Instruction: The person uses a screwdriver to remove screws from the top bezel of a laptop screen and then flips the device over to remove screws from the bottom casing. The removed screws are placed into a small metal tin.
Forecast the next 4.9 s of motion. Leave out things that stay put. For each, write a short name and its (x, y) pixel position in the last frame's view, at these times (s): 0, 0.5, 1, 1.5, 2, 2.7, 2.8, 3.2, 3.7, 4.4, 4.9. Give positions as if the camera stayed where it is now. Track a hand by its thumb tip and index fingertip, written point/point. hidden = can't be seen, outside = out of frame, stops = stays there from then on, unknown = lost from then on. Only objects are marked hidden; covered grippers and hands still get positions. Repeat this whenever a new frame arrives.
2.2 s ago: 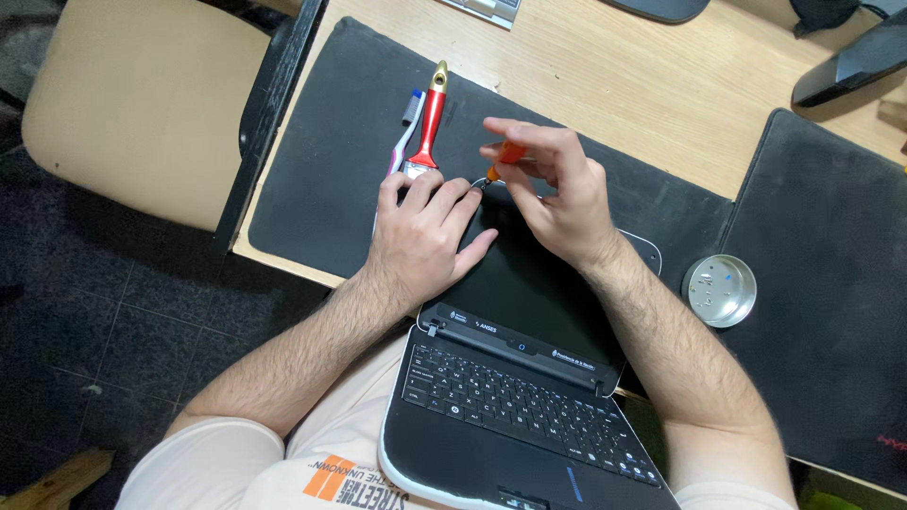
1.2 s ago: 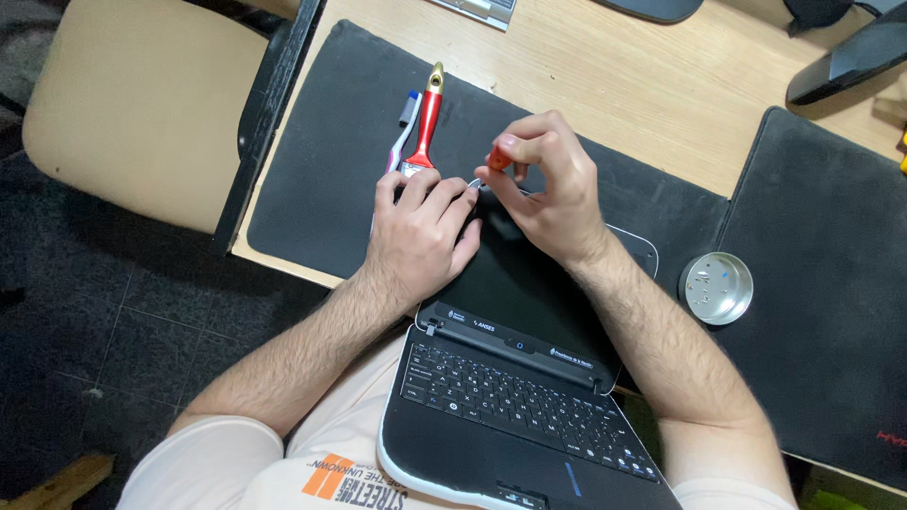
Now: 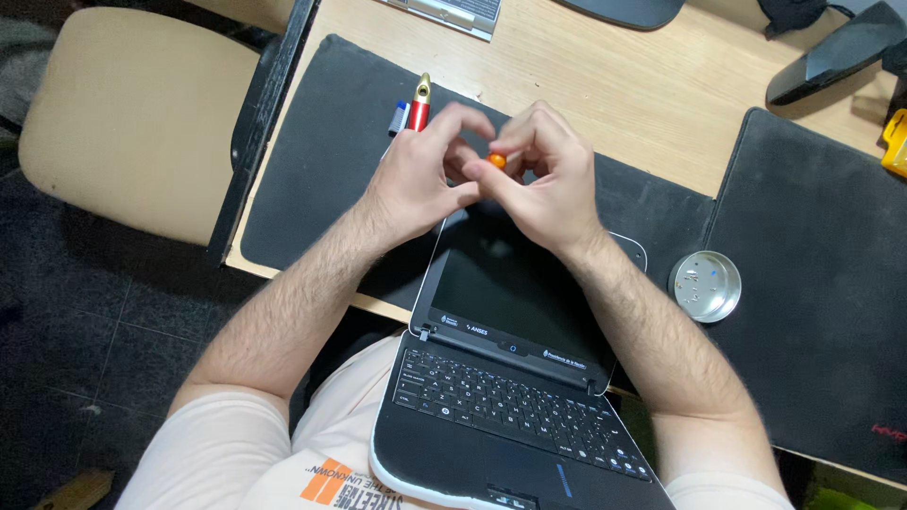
red and orange screwdriver: (495, 163) (498, 166) (494, 164) (486, 164) (483, 161) (488, 164) (481, 174) (492, 165) (480, 163) (531, 138) (608, 167)
left hand: (491, 184)/(493, 135) (485, 187)/(501, 123) (488, 192)/(508, 116) (472, 192)/(499, 108) (479, 189)/(502, 109) (482, 191)/(508, 124) (484, 192)/(509, 120) (481, 187)/(503, 120) (484, 180)/(503, 108) (491, 198)/(489, 99) (506, 231)/(516, 216)
right hand: (473, 159)/(494, 142) (475, 170)/(488, 138) (478, 169)/(486, 141) (481, 163)/(476, 147) (475, 162)/(485, 142) (472, 165)/(474, 123) (480, 161)/(476, 149) (486, 163)/(478, 147) (468, 174)/(468, 144) (517, 144)/(520, 114) (599, 164)/(625, 150)

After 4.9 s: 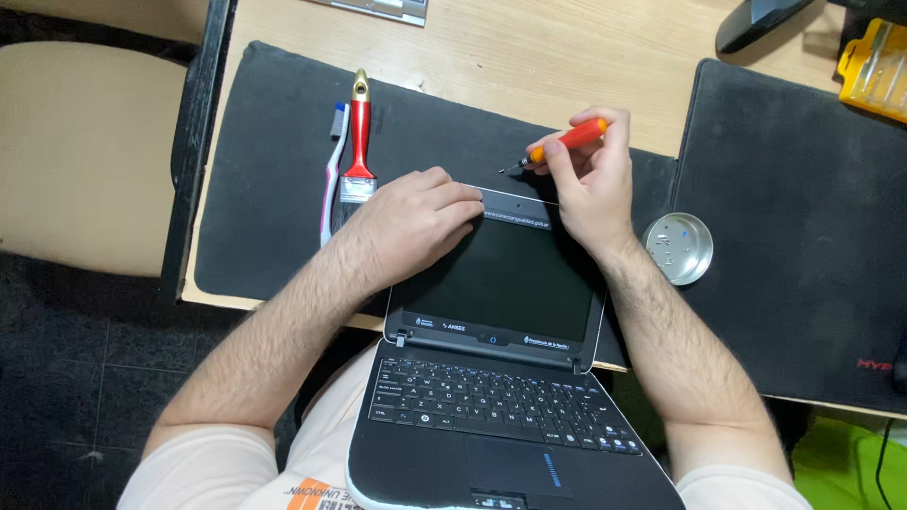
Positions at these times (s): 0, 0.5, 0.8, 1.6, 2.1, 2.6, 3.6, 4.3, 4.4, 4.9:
small black and white laptop: (495, 348) (496, 349) (511, 360) (477, 364) (473, 365) (470, 366) (473, 366) stops
red and orange screwdriver: (561, 143) (560, 143) (628, 184) (628, 344) (624, 343) (626, 343) (630, 358) (598, 369) stops
left hand: (468, 224)/(476, 207) (482, 233)/(477, 211) (486, 244)/(482, 217) (548, 360)/(539, 351) (546, 359)/(539, 356) (550, 364)/(550, 358) (550, 365)/(547, 356) (551, 363)/(546, 357) (550, 362)/(545, 357) (525, 345)/(536, 356)
right hand: (551, 141)/(576, 123) (549, 140)/(574, 123) (618, 177)/(642, 167) (605, 352)/(640, 327) (598, 350)/(633, 327) (596, 350)/(629, 328) (597, 359)/(631, 348) (592, 388)/(599, 373) (599, 380)/(600, 377) (598, 382)/(645, 387)

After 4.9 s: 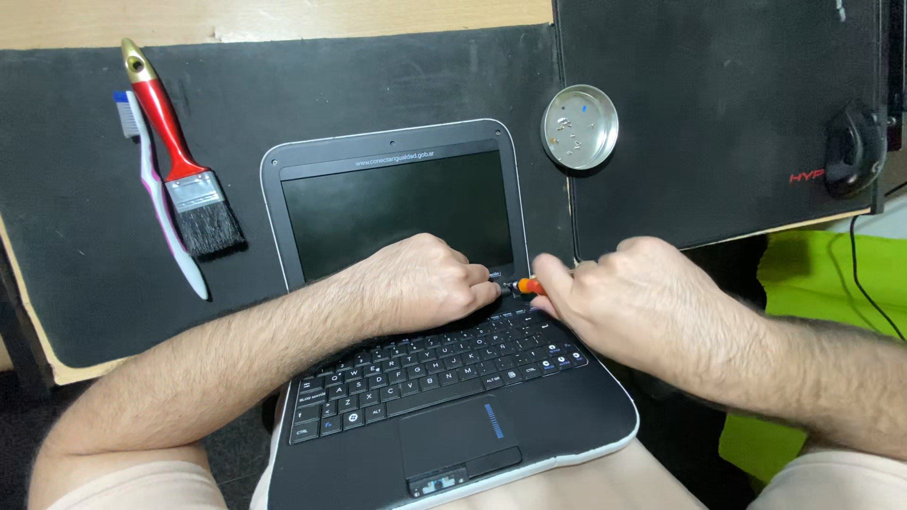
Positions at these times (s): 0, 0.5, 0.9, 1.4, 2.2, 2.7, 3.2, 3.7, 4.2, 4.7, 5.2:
small black and white laptop: (424, 323) (424, 324) (423, 323) (422, 324) (423, 327) (423, 327) (424, 327) (424, 328) (425, 318) (421, 312) (440, 364)
red and orange screwdriver: (530, 286) (530, 286) (521, 288) (526, 286) (523, 290) (520, 291) (542, 279) (564, 267) (588, 254) (542, 196) (619, 268)
left hand: (459, 288)/(473, 295) (463, 285)/(471, 293) (484, 290)/(457, 290) (483, 298)/(460, 288) (483, 298)/(458, 290) (482, 296)/(455, 290) (481, 295)/(457, 289) (482, 296)/(456, 290) (475, 253)/(441, 260) (359, 175)/(318, 141) outside/(287, 277)
right hand: (533, 302)/(579, 290) (539, 296)/(573, 290) (529, 304)/(559, 294) (525, 296)/(563, 286) (520, 311)/(574, 304) (521, 315)/(555, 299) (536, 293)/(554, 309) (560, 295)/(555, 311) (589, 271)/(573, 230) (534, 194)/(529, 201) (641, 350)/(601, 276)

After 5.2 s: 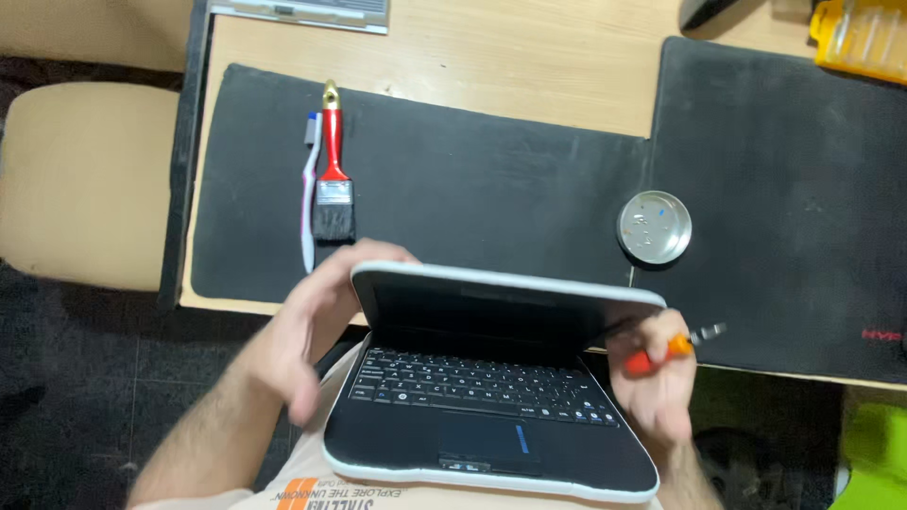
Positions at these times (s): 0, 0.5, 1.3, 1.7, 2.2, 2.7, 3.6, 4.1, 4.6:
small black and white laptop: (493, 375) (496, 402) (498, 273) (487, 263) (490, 250) (480, 245) (465, 240) stops
red and orange screwdriver: (669, 350) (674, 381) (657, 282) (629, 306) (633, 315) (650, 330) (675, 290) (663, 307) (702, 319)
small round metal tin: (655, 227) (655, 227) (655, 227) (655, 227) (655, 227) (655, 227) (628, 271) (613, 284) (613, 284)
left hand: (290, 415)/(404, 264) (373, 401)/(383, 330) (407, 242)/(413, 223) (392, 247)/(387, 208) (411, 255)/(402, 203) (462, 328)/(427, 321) (450, 321)/(411, 321) stops
right hand: (677, 427)/(650, 357) (615, 397)/(648, 392) (604, 276)/(641, 285) (560, 300)/(611, 307) (550, 315)/(611, 310) (599, 319)/(631, 329) (603, 297)/(660, 295) (681, 311)/(679, 309) (698, 322)/(682, 310)

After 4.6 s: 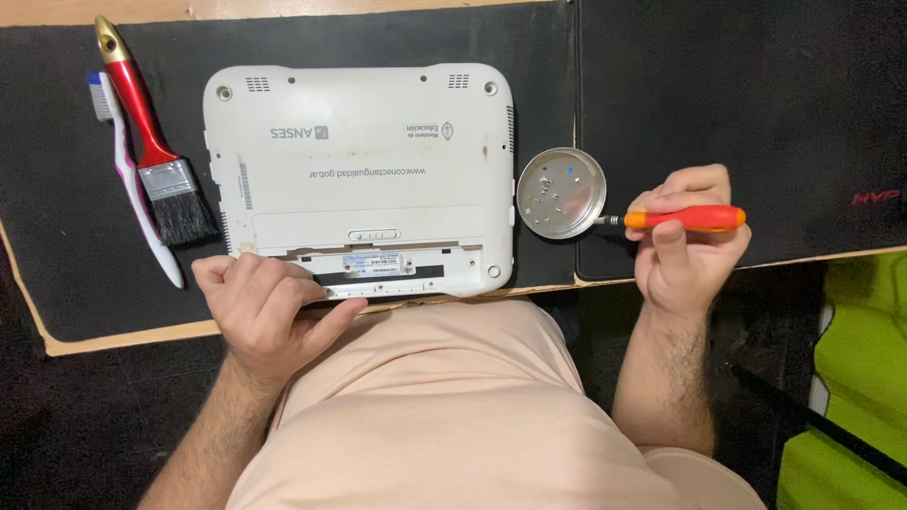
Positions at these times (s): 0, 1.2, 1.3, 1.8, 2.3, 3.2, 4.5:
red and orange screwdriver: (673, 218) (625, 216) (632, 215) (649, 203) (659, 204) (625, 218) (456, 202)
left hand: (364, 294)/(314, 302) (362, 282)/(319, 301) (361, 282)/(318, 301) (360, 279)/(314, 306) (359, 277)/(312, 306) (358, 277)/(312, 306) (385, 208)/(374, 213)
right hand: (668, 225)/(650, 208) (598, 209)/(635, 205) (608, 206)/(644, 202) (634, 195)/(668, 188) (646, 187)/(673, 188) (607, 208)/(638, 204) (434, 200)/(466, 182)

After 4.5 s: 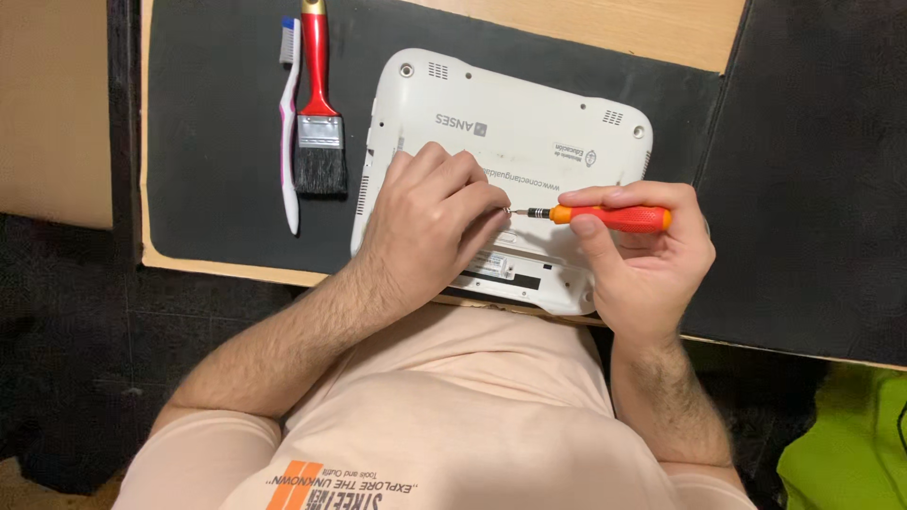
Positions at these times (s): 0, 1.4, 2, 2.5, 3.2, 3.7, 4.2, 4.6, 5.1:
red and orange screwdriver: (598, 217) (596, 208) (596, 220) (594, 222) (613, 231) (643, 257) (640, 272) (628, 273) (622, 278)
tiny metal screw: (510, 211) (513, 203) (515, 209) (515, 211) (528, 215) (554, 238) (553, 257) (546, 259) hidden
left hand: (508, 205)/(498, 207) (517, 202)/(499, 203) (520, 208)/(503, 206) (519, 208)/(502, 207) (516, 225)/(501, 206) (528, 201)/(512, 205) (517, 246)/(507, 252) (502, 279)/(481, 264) (536, 257)/(531, 238)
right hand: (579, 210)/(611, 202) (577, 199)/(610, 194) (582, 214)/(613, 205) (582, 216)/(613, 210) (602, 224)/(636, 220) (634, 250)/(666, 247) (629, 263)/(662, 262) (625, 263)/(649, 257) (618, 271)/(646, 264)

